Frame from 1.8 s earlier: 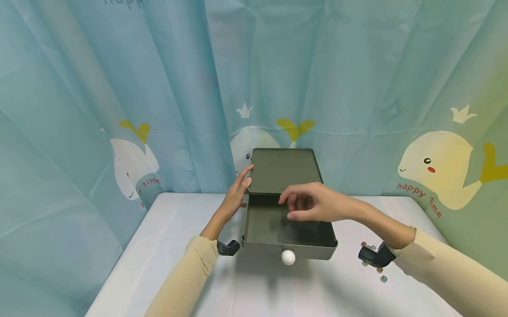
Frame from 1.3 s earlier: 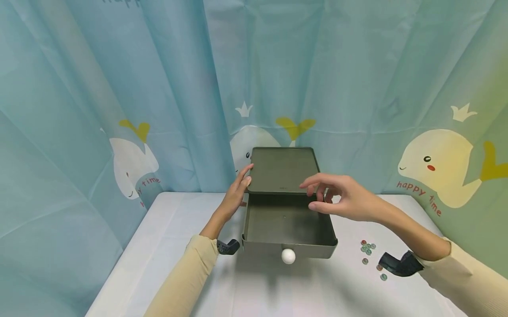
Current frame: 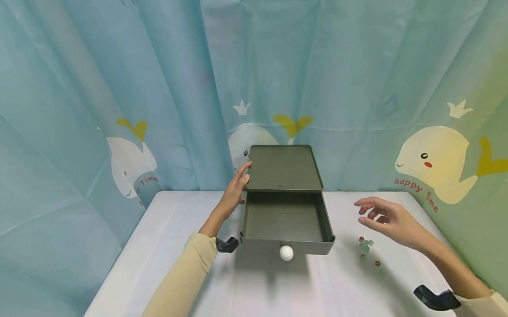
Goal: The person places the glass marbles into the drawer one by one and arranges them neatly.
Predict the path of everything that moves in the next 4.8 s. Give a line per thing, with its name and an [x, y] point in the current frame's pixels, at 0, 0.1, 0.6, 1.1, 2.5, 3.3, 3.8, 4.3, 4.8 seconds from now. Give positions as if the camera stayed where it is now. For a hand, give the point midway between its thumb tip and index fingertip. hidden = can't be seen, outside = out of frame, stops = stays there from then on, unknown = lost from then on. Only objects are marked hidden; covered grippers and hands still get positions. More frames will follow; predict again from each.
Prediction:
right hand: [359, 215] [361, 217] [367, 227] [370, 234] [371, 245] [371, 245] [371, 245] [373, 243] [374, 238]

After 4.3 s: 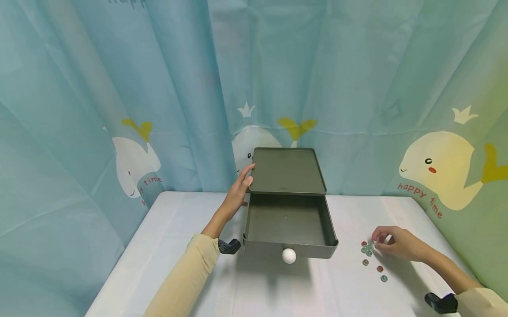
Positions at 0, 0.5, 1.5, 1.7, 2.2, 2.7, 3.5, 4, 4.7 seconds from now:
grey-green glass marble: [374, 244] [376, 238] [376, 207] [375, 203] [362, 192] [341, 187] [306, 201] [289, 221] [284, 229]
right hand: [376, 247] [377, 243] [378, 214] [376, 209] [364, 198] [344, 193] [308, 206] [291, 225] [286, 230]

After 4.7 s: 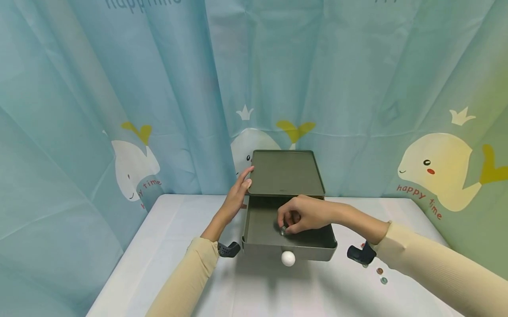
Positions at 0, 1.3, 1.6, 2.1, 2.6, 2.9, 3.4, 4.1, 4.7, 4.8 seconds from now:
right hand: [285, 232] [282, 232] [282, 227] [289, 215] [315, 208] [329, 208] [353, 216] [365, 229] [368, 238] [369, 239]

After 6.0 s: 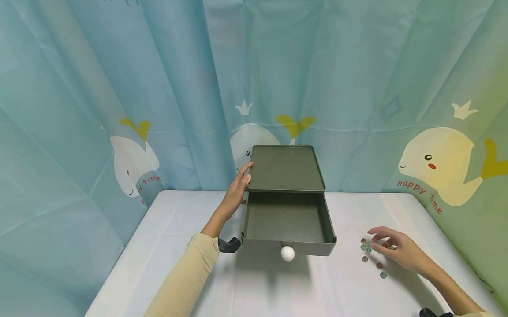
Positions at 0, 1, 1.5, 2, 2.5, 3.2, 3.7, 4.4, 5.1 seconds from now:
green glass marble: [368, 244] [368, 244] [368, 244] [369, 245] [369, 244] [372, 241] [376, 230] [367, 204] [341, 188]
right hand: [371, 241] [369, 246] [369, 248] [370, 248] [370, 248] [373, 244] [376, 232] [368, 208] [343, 193]

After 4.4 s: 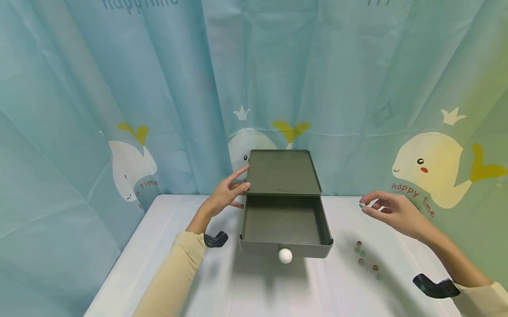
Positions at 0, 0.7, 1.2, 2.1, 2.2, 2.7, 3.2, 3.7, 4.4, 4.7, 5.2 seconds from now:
green glass marble: [362, 205] [336, 190] [317, 189] [284, 207] [283, 209] [281, 215] [280, 214] [279, 223] [277, 227] stops
right hand: [363, 209] [338, 195] [319, 193] [285, 211] [285, 213] [282, 219] [281, 219] [280, 227] stops

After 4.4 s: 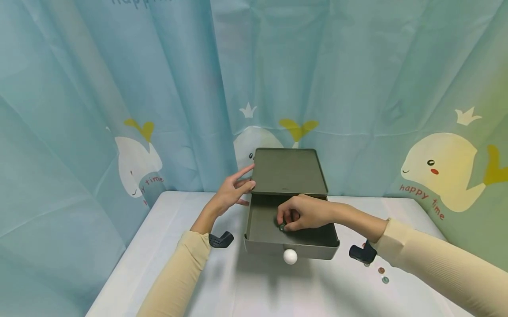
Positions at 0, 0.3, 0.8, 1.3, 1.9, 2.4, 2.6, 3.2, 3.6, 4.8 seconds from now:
right hand: [283, 229] [283, 229] [283, 230] [282, 231] [278, 228] [278, 221] [281, 218] [303, 209] [317, 207] [367, 232]

